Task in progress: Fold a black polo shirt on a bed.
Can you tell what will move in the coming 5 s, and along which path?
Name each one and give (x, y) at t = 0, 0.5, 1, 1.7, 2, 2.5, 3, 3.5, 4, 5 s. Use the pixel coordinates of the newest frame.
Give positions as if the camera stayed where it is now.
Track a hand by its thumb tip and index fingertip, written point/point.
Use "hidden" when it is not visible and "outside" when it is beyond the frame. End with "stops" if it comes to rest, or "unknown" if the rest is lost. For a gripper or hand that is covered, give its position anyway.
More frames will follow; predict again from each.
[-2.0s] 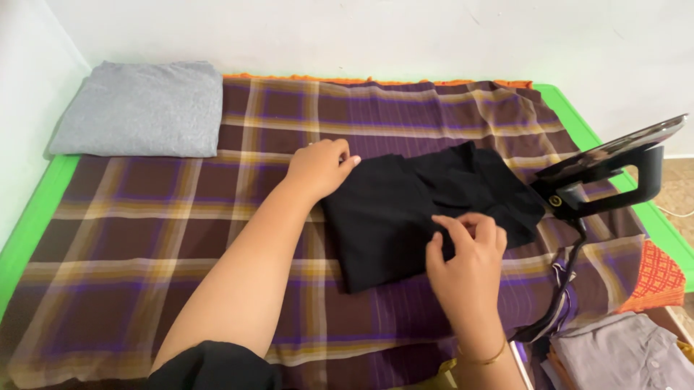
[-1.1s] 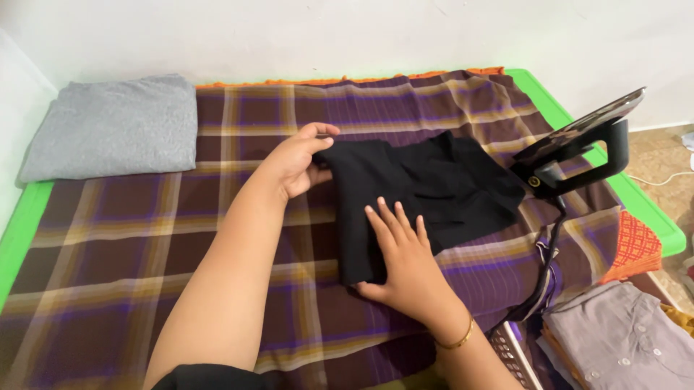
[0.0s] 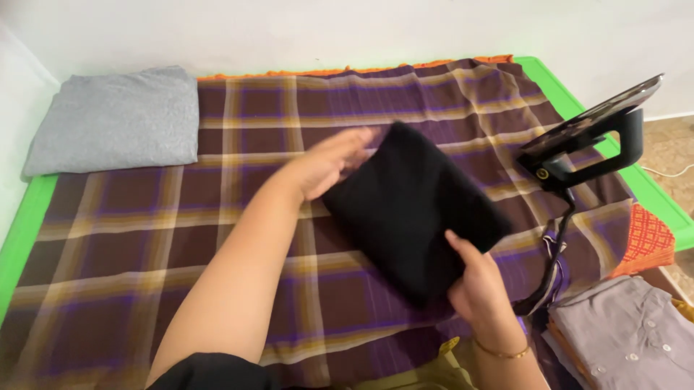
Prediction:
black polo shirt: (414, 213) (419, 220) (423, 218) (353, 271) (355, 265) (352, 273) (325, 137) (325, 160) (327, 159) (327, 170)
left hand: (359, 133)/(376, 137) (377, 181)/(370, 170) (375, 175)/(379, 164) (300, 166)/(281, 191) (320, 243)/(284, 228) (339, 239)/(335, 233) (286, 139)/(274, 134) (283, 187)/(266, 169) (271, 222)/(265, 217) (264, 236)/(266, 194)
right hand: (450, 236)/(445, 221) (451, 243)/(449, 217) (449, 245)/(457, 207) (383, 372)/(332, 349) (400, 337)/(387, 279) (426, 228)/(436, 177) (371, 81)/(382, 34) (362, 199)/(372, 156) (386, 217)/(390, 193) (390, 259)/(384, 234)

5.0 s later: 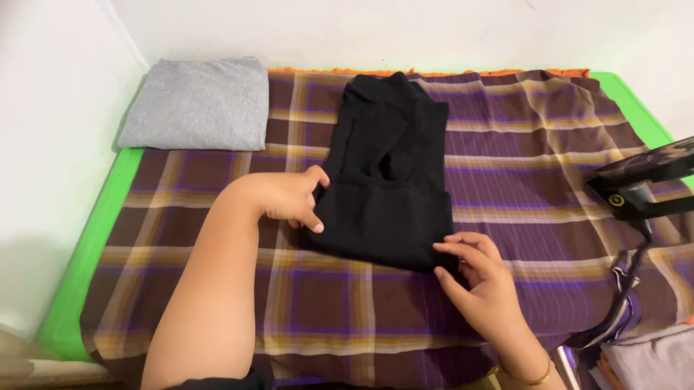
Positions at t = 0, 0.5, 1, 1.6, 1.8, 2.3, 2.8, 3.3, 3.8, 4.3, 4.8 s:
black polo shirt: (385, 173) (385, 175) (387, 171) (398, 190) (399, 223) (393, 173) (388, 170) (387, 170) (387, 170) (384, 171) (388, 163)
left hand: (316, 231)/(320, 190) (339, 226)/(329, 167) (348, 290)/(357, 232) (329, 231)/(333, 218) (329, 270)/(338, 260) (341, 133)/(338, 125) (337, 149)/(321, 115) (337, 150)/(320, 151) (335, 142)/(327, 150) (332, 145)/(317, 154) (349, 144)/(336, 130)
right hand: (441, 270)/(437, 245) (435, 279)/(430, 249) (436, 259)/(439, 242) (505, 253)/(497, 240) (524, 266)/(513, 254) (454, 143)/(453, 126) (439, 144)/(448, 115) (440, 148)/(445, 134) (438, 151)/(443, 134) (431, 159)/(449, 158) (431, 145)/(443, 127)

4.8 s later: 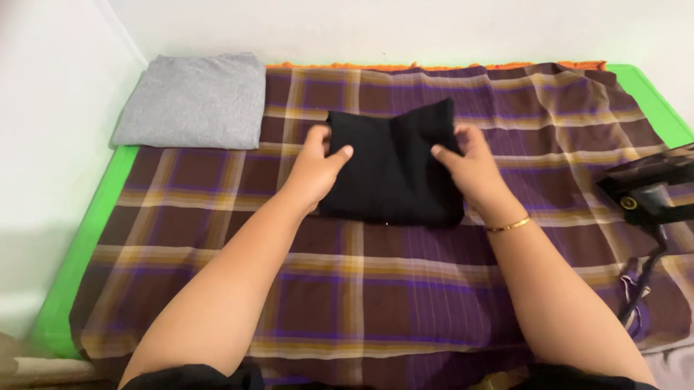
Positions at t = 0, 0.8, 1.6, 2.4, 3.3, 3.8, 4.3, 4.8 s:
black polo shirt: (390, 167) (392, 169) (395, 173) (395, 168) (397, 171) (383, 311) (329, 196) (362, 179)
left hand: (350, 147)/(337, 133) (351, 204)/(350, 176) (370, 193)/(369, 179) (399, 224)/(404, 183) (380, 188)/(393, 183) (375, 248)/(383, 242) (319, 153)/(329, 138) (296, 131)/(330, 143)
right hand: (436, 148)/(449, 128) (462, 179)/(448, 163) (463, 160)/(454, 150) (458, 140)/(483, 123) (439, 143)/(438, 112) (370, 189)/(354, 231) (384, 171)/(367, 144) (406, 139)/(406, 107)

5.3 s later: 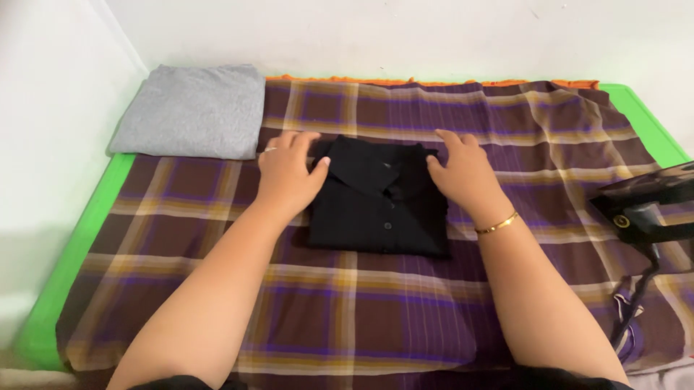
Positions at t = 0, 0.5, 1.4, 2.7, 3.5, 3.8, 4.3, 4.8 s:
left hand: (324, 160)/(312, 131) (335, 154)/(328, 150) (384, 216)/(388, 190) stops
right hand: (431, 160)/(441, 128) (428, 149)/(434, 144) (416, 178)/(420, 177) (419, 218)/(438, 215) (434, 194)/(447, 205) (430, 195)/(443, 201) (435, 192)/(443, 202) (460, 173)/(468, 183)

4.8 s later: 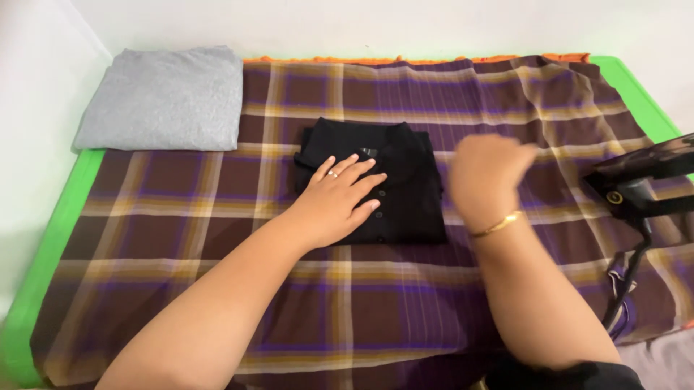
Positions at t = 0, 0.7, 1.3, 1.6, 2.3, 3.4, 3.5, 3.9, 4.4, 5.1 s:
left hand: (374, 205)/(382, 175) (376, 207)/(383, 177) (375, 208)/(382, 178) (375, 208)/(382, 179) (375, 207)/(383, 177) (297, 145)/(297, 147) (304, 151)/(301, 149) (305, 147)/(303, 147) (312, 130)/(300, 125) (312, 155)/(299, 150)
right hand: (454, 156)/(462, 167) (445, 166)/(446, 179) (419, 206)/(415, 202) (409, 207)/(413, 206) (433, 192)/(439, 188) (437, 138)/(451, 119) (429, 146)/(438, 139) (428, 145)/(432, 146) (429, 136)/(434, 140) (429, 163)/(442, 173)

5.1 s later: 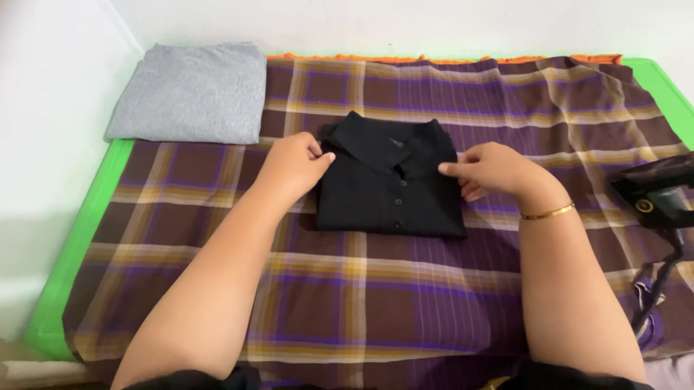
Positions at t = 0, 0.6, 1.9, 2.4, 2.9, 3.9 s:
black polo shirt: (390, 177) (392, 178) (395, 179) (310, 111) (174, 92) (174, 91)
left hand: (329, 155)/(315, 149) (332, 161)/(324, 162) (347, 166)/(326, 161) (258, 89)/(240, 63) (108, 87)/(92, 81) (116, 101)/(91, 84)
right hand: (446, 164)/(459, 174) (447, 176)/(457, 177) (437, 169)/(441, 147) (349, 103)/(356, 60) (230, 77)/(244, 56) (226, 105)/(220, 74)

